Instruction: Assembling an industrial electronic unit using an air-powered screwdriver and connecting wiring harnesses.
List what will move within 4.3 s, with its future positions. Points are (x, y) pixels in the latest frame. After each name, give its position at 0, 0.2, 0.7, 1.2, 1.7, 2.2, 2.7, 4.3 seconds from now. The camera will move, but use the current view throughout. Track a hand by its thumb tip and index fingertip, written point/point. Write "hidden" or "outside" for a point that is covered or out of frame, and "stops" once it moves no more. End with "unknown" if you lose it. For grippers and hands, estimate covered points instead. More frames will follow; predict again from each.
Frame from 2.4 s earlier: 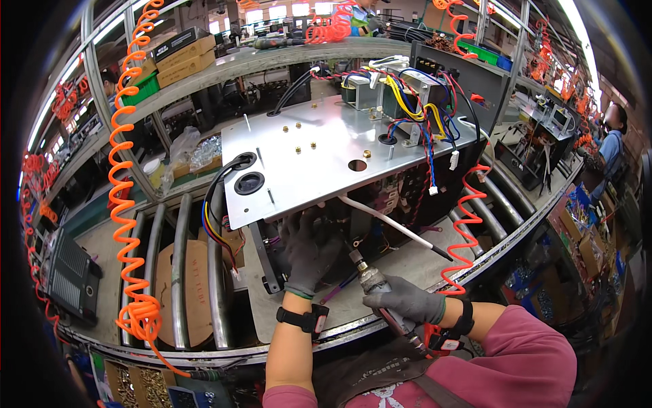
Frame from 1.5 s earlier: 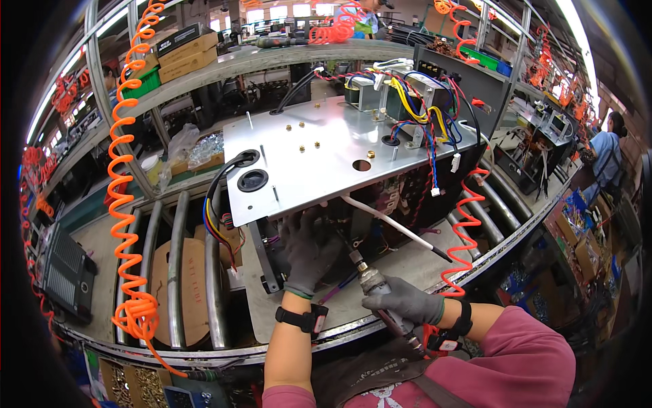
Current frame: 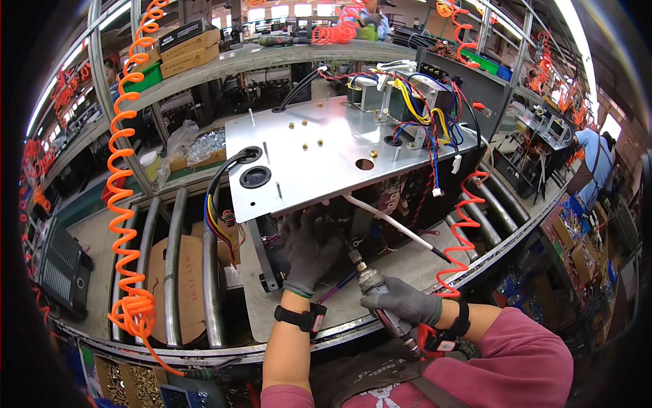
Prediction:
pneumatic screwdriver: (383, 299) (382, 299) (376, 302) (371, 304) (387, 298) (396, 287) (425, 299) (409, 291)
left hand: (336, 238)/(315, 211) (335, 238)/(315, 209) (332, 237)/(313, 209) (330, 238)/(317, 211) (341, 234)/(329, 207) (340, 227)/(325, 203) (314, 235)/(301, 213) (293, 219)/(292, 197)
right hand: (362, 301)/(365, 297) (362, 300)/(364, 296) (360, 302)/(361, 297) (357, 304)/(357, 296) (367, 298)/(369, 294) (375, 293)/(375, 291) (417, 319)/(411, 296) (336, 238)/(335, 213)

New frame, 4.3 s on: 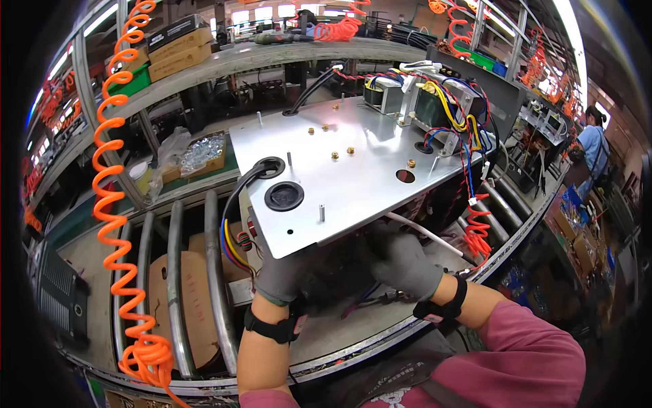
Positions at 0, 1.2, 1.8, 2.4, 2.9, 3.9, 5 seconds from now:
pneumatic screwdriver: (410, 296) (410, 296) (410, 296) (410, 296) (410, 296) (410, 296) (421, 269)
left hand: (313, 233)/(311, 209) (345, 235)/(332, 222) (345, 234)/(327, 203) (299, 232)/(326, 220) (332, 234)/(331, 207) (288, 296)/(260, 272) (306, 305)/(276, 286)
right hand: (363, 251)/(359, 224) (402, 272)/(402, 242) (376, 280)/(372, 253) (355, 279)/(348, 263) (367, 282)/(360, 263) (381, 295)/(374, 269) (440, 281)/(430, 266)

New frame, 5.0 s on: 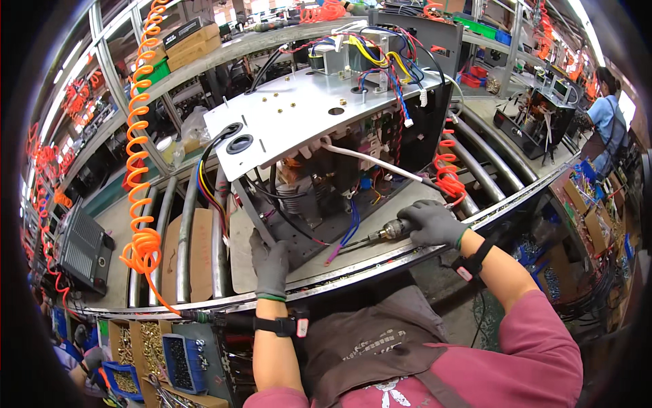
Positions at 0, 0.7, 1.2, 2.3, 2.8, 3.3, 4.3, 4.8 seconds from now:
pneumatic screwdriver: (410, 225) (414, 230) (417, 213) stops
electronic unit chassis with silver top plate: (308, 124) (328, 129) (313, 143) (324, 127) stops
left hand: (282, 240)/(262, 225) (314, 257)/(285, 238) (310, 263)/(276, 245) (305, 178)/(304, 164) (285, 188)/(287, 171) (275, 169)/(297, 157) (291, 185)/(305, 171) (327, 226)/(322, 204)
right hand: (416, 231)/(406, 215) (420, 241)/(402, 224) (389, 245)/(383, 223) (335, 217)/(334, 187) (327, 212)/(336, 178) (349, 195)/(346, 172) (349, 200)/(341, 186) (367, 218)/(358, 194)

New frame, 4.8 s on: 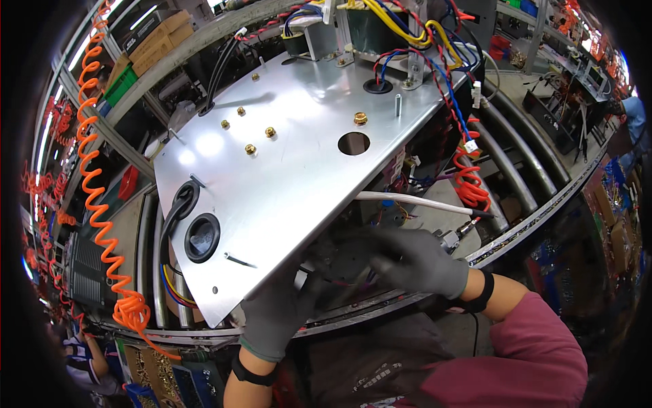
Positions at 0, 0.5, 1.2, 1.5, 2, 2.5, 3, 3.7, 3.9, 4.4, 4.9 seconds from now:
left hand: (319, 272)/(311, 248) (307, 262)/(300, 247) (310, 261)/(300, 246) (291, 253)/(273, 223) (244, 235)/(256, 193) (261, 285)/(259, 233) (306, 307)/(293, 257) (281, 247)/(266, 220) (269, 255)/(248, 230) (285, 236)/(267, 207) (287, 209)/(271, 182)
right hand: (370, 262)/(359, 230) (370, 245)/(370, 225) (330, 240)/(347, 194) (339, 216)/(364, 181) (317, 233)/(331, 179) (320, 228)/(357, 179) (318, 234)/(347, 187) (372, 219)/(399, 183) (375, 237)/(380, 205) (342, 244)/(334, 222) (309, 260)/(336, 195)

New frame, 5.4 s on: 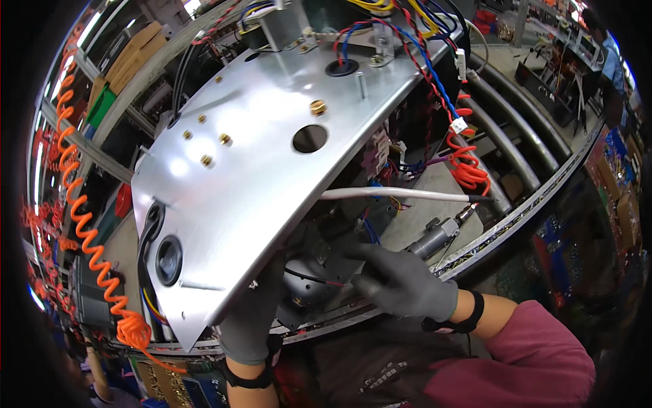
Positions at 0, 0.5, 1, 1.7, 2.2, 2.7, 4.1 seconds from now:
left hand: (281, 255)/(263, 231) (312, 252)/(289, 228) (311, 252)/(297, 221) (306, 271)/(286, 236) (304, 270)/(301, 252) (303, 268)/(295, 249) (290, 258)/(279, 227)
right hand: (359, 285)/(348, 251) (343, 277)/(332, 241) (314, 275)/(311, 243) (322, 246)/(295, 245) (322, 255)/(302, 242) (331, 260)/(314, 231) (335, 276)/(324, 215)

